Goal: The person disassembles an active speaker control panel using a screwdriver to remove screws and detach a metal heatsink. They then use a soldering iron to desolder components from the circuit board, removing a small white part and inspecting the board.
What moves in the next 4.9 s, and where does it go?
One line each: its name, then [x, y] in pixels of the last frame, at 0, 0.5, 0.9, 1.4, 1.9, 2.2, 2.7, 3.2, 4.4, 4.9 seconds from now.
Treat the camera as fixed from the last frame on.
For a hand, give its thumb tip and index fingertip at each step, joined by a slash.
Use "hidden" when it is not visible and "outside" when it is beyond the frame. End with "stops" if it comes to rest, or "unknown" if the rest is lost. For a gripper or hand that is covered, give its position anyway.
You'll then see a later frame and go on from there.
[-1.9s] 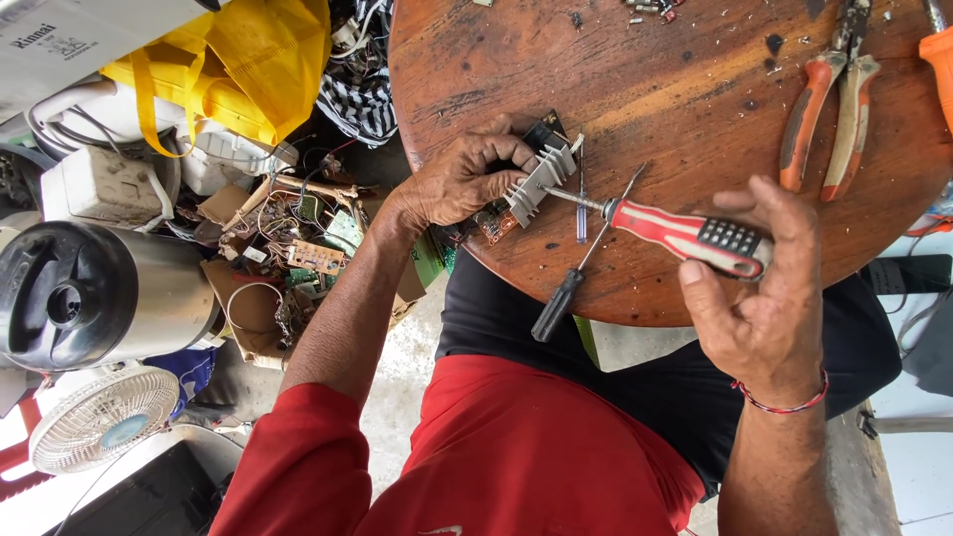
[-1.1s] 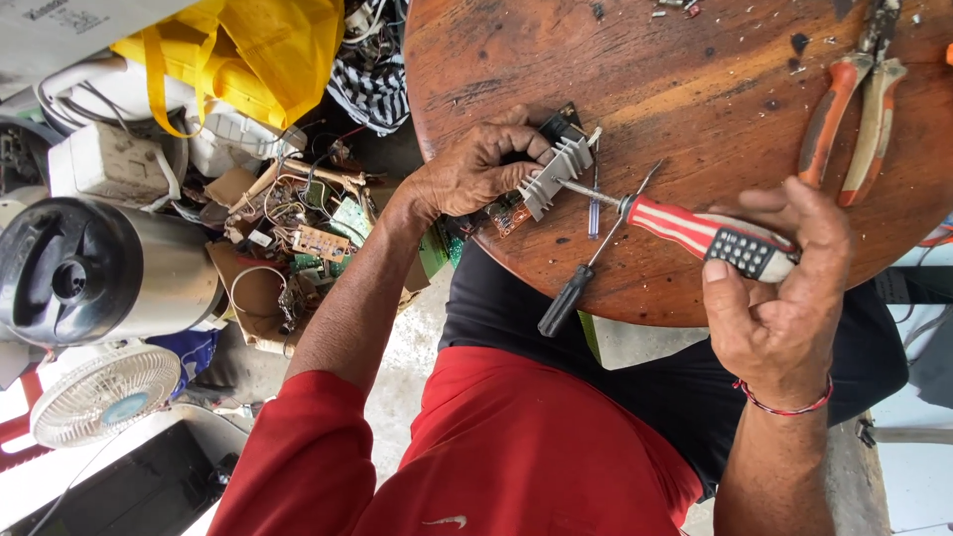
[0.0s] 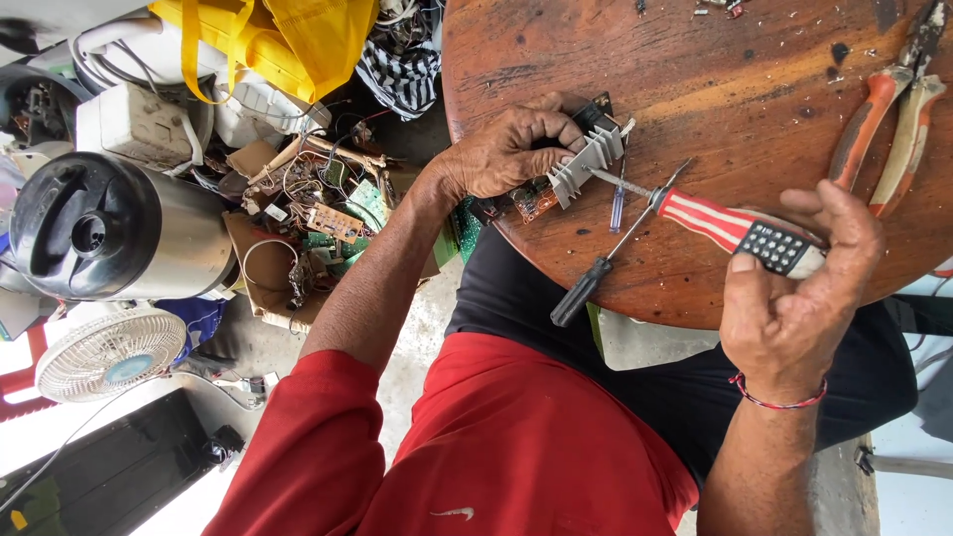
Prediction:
flag-patterned screwdriver: [712, 220] [718, 228] [717, 228] [708, 226] [719, 204] [724, 192] [720, 191] [726, 198] [755, 209] [727, 197]
black speaker control panel with circuit board: [539, 179] [544, 180] [543, 180] [539, 183] [549, 162] [553, 153] [553, 151] [555, 152] [571, 156] [579, 150]
silver finned heatsink: [585, 164] [590, 165] [589, 168] [584, 171] [597, 137] [600, 128] [600, 132] [604, 137] [616, 147] [631, 175]
left hand: [574, 158]/[583, 164] [574, 159]/[585, 163] [575, 161]/[583, 164] [573, 164]/[583, 169] [583, 137]/[589, 147] [591, 128]/[589, 136] [590, 128]/[593, 134] [595, 133]/[561, 132] [608, 133]/[599, 137] [567, 101]/[559, 111]
right hand: [749, 252]/[826, 189] [753, 256]/[815, 215] [777, 254]/[820, 203] [762, 249]/[821, 200] [767, 235]/[822, 188] [790, 213]/[835, 166] [814, 207]/[818, 158] [790, 213]/[846, 157] [778, 246]/[812, 222] [724, 232]/[746, 208]

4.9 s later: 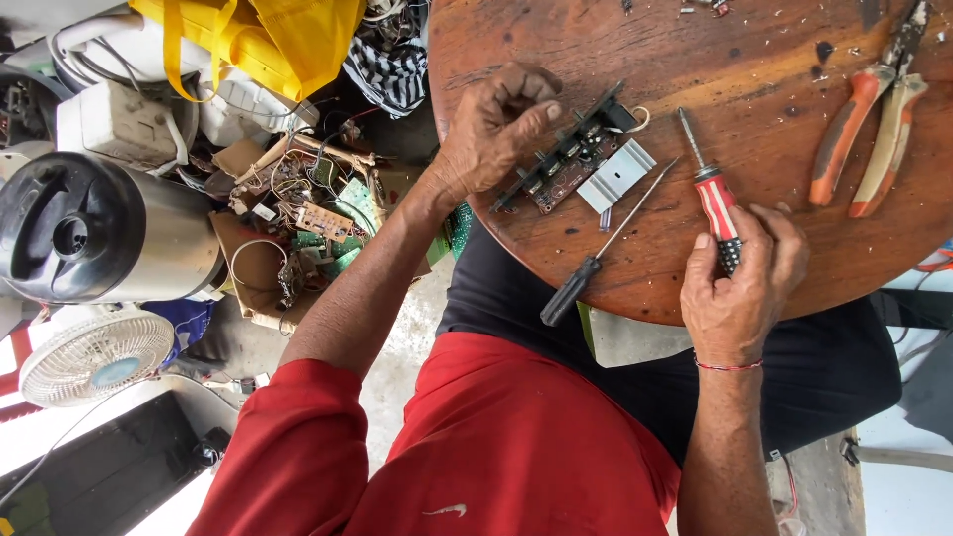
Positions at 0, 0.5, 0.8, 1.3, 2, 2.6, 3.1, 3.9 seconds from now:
flag-patterned screwdriver: [713, 198] [713, 198] [711, 199] [733, 210] stops
black speaker control panel with circuit board: [566, 152] [566, 152] [561, 151] [612, 157] [714, 138] [642, 166] [615, 185] [620, 224]
left hand: [554, 102]/[547, 111] [535, 127]/[531, 115] [509, 211]/[500, 190] [536, 241]/[547, 227] [598, 271]/[611, 262] [635, 286]/[621, 234] [665, 292]/[630, 235] [614, 264]/[596, 235]
right hand: [710, 232]/[732, 209] [719, 235]/[735, 214] [718, 237]/[734, 218] [622, 221]/[617, 188] [632, 247]/[653, 219] [680, 283]/[686, 245] [694, 277]/[681, 239] [729, 293]/[706, 259]

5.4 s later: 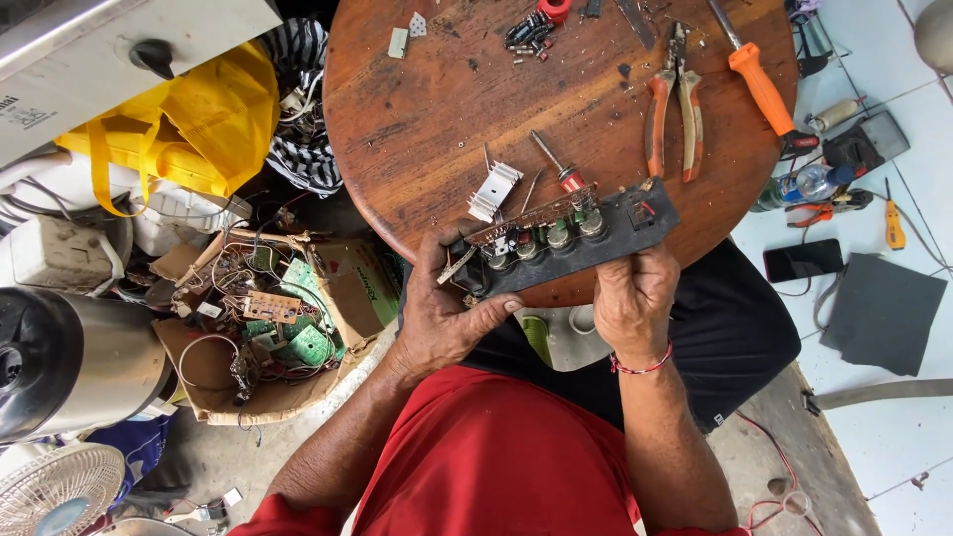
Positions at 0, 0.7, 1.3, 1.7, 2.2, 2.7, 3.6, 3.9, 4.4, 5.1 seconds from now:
black speaker control panel with circuit board: [563, 241] [542, 227] [556, 226] [557, 233] [551, 246] [557, 235] [563, 243] [556, 245] [547, 239] [543, 231]
left hand: [512, 295]/[471, 224] [501, 274]/[487, 246] [489, 266]/[492, 266] [473, 257]/[505, 262] [481, 253]/[496, 266] [509, 292]/[472, 234] [527, 308]/[479, 239] [517, 302]/[466, 234] [503, 292]/[463, 229] [430, 239]/[492, 233]
right hand: [595, 233]/[592, 226] [580, 227]/[589, 229] [582, 229]/[593, 230] [585, 221]/[594, 241] [583, 244]/[592, 238] [574, 249]/[569, 254] [559, 251]/[570, 224] [559, 248]/[564, 233] [556, 245]/[552, 259] [606, 220]/[625, 195]

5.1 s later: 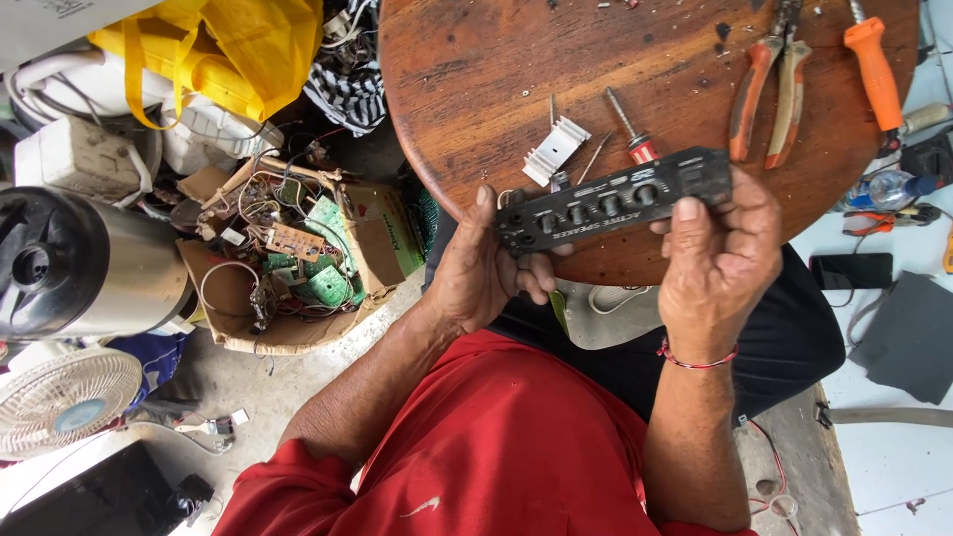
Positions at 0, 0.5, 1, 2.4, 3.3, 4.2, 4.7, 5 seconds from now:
black speaker control panel with circuit board: [610, 203] [614, 200] [624, 217] [619, 218] [606, 222] [575, 127] [545, 139] [547, 139]
left hand: [484, 194]/[549, 197] [508, 233]/[538, 171] [520, 276]/[508, 158] [510, 238]/[513, 166] [505, 236]/[496, 178] [559, 139]/[557, 98] [508, 108]/[570, 132] [478, 103]/[601, 132]
right hand: [687, 200]/[713, 175] [698, 205]/[728, 176] [685, 245]/[744, 169] [672, 250]/[767, 181] [678, 238]/[757, 173] [646, 204]/[635, 192] [589, 225]/[591, 206] [574, 241]/[572, 226]

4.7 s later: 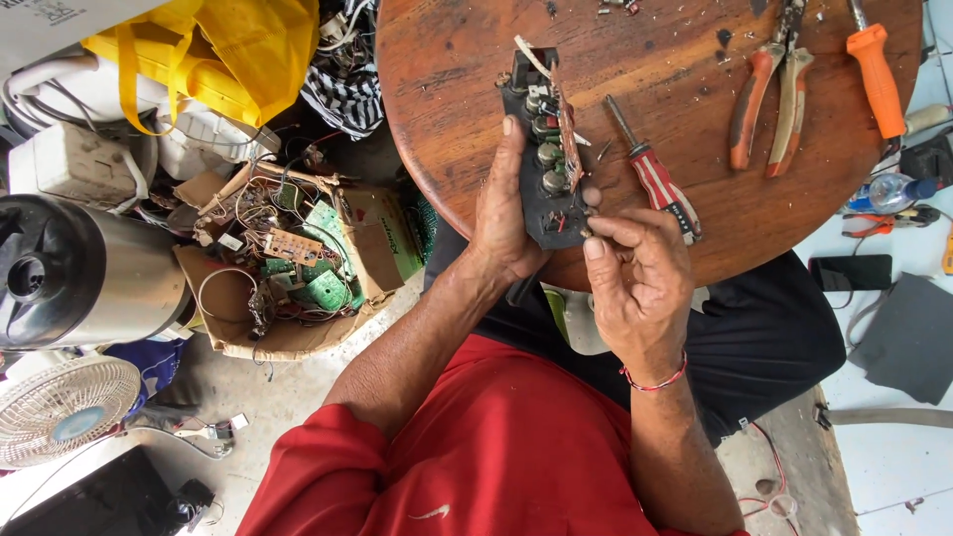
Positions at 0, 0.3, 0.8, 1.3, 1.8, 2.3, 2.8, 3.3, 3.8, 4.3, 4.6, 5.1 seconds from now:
black speaker control panel with circuit board: [546, 149] [548, 151] [507, 139] [416, 118] [403, 104] [406, 112] [402, 104] [418, 110] [462, 99] stops
silver finned heatsink: [558, 155] [558, 155] [558, 155] [558, 155] [545, 151] [542, 36] [514, 29] stops
black-handled screwdriver: [520, 289] [520, 289] [546, 243] [574, 234] [594, 130] [613, 27] [647, 43] [668, 71] stops
small blue screwdriver: [559, 184] [559, 184] [559, 184] [559, 184] [559, 184] [559, 184] [559, 184] [559, 147] [538, 195] [518, 182] stops
left hand: [509, 118]/[572, 141] [479, 114]/[604, 143] [468, 120]/[539, 116] [376, 109]/[424, 110] [382, 119]/[378, 90] [392, 126]/[373, 89] [377, 121]/[388, 78] [381, 103]/[392, 64] [462, 63]/[451, 55] [444, 88]/[453, 70] [441, 98]/[400, 59] [436, 83]/[440, 64]
right hand: [592, 237]/[593, 218] [577, 253]/[574, 238] [546, 250]/[564, 225] [566, 245]/[587, 200] [557, 163]/[590, 149] [583, 45]/[604, 60] [648, 52]/[672, 51] [551, 166]/[565, 142] [544, 203]/[534, 180] [541, 188]/[515, 167] [547, 192]/[523, 171] [545, 197]/[521, 166]

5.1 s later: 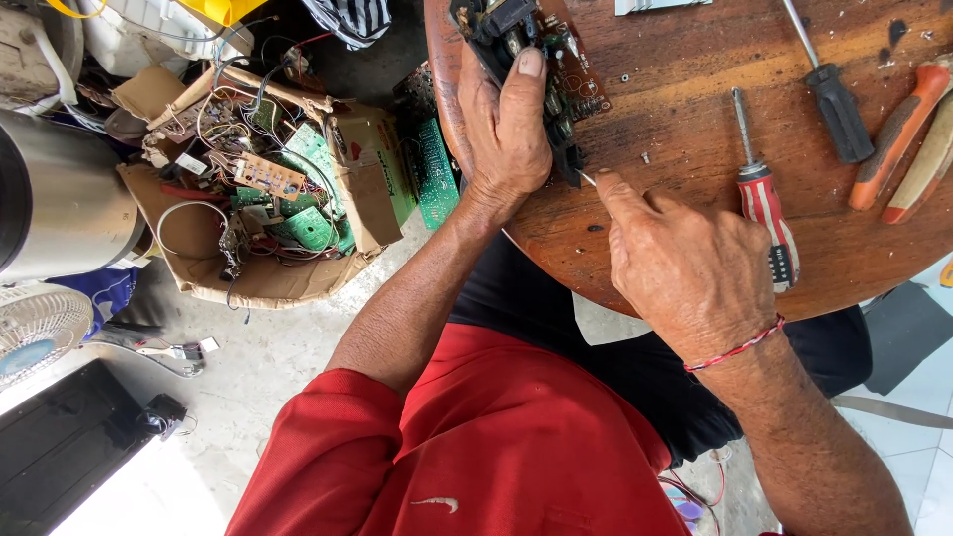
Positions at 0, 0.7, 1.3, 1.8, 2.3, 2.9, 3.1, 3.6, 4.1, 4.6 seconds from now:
black speaker control panel with circuit board: [551, 86] [549, 88] [562, 79] [568, 86] [571, 88] [563, 77] [560, 78] [565, 74] [557, 55] [561, 53]
small blue screwdriver: [591, 180] [592, 200] [598, 175] [591, 188] [590, 189] [596, 191] [599, 190] [597, 185] [651, 190] [658, 169]
left hand: [528, 55]/[531, 19] [529, 55]/[517, 1] [470, 0]/[604, 28] outside/[609, 45] [493, 2]/[608, 48] [484, 13]/outside [486, 36]/[549, 20] outside/[598, 32] outside [442, 2]/outside
right hand: [631, 224]/[606, 177] [632, 232]/[600, 195] [632, 203]/[615, 178] [629, 214]/[616, 191] [629, 211]/[617, 204] [621, 212]/[622, 204] [611, 211]/[612, 194] [611, 205]/[610, 193] [591, 187]/[645, 165] [611, 160]/[655, 153]

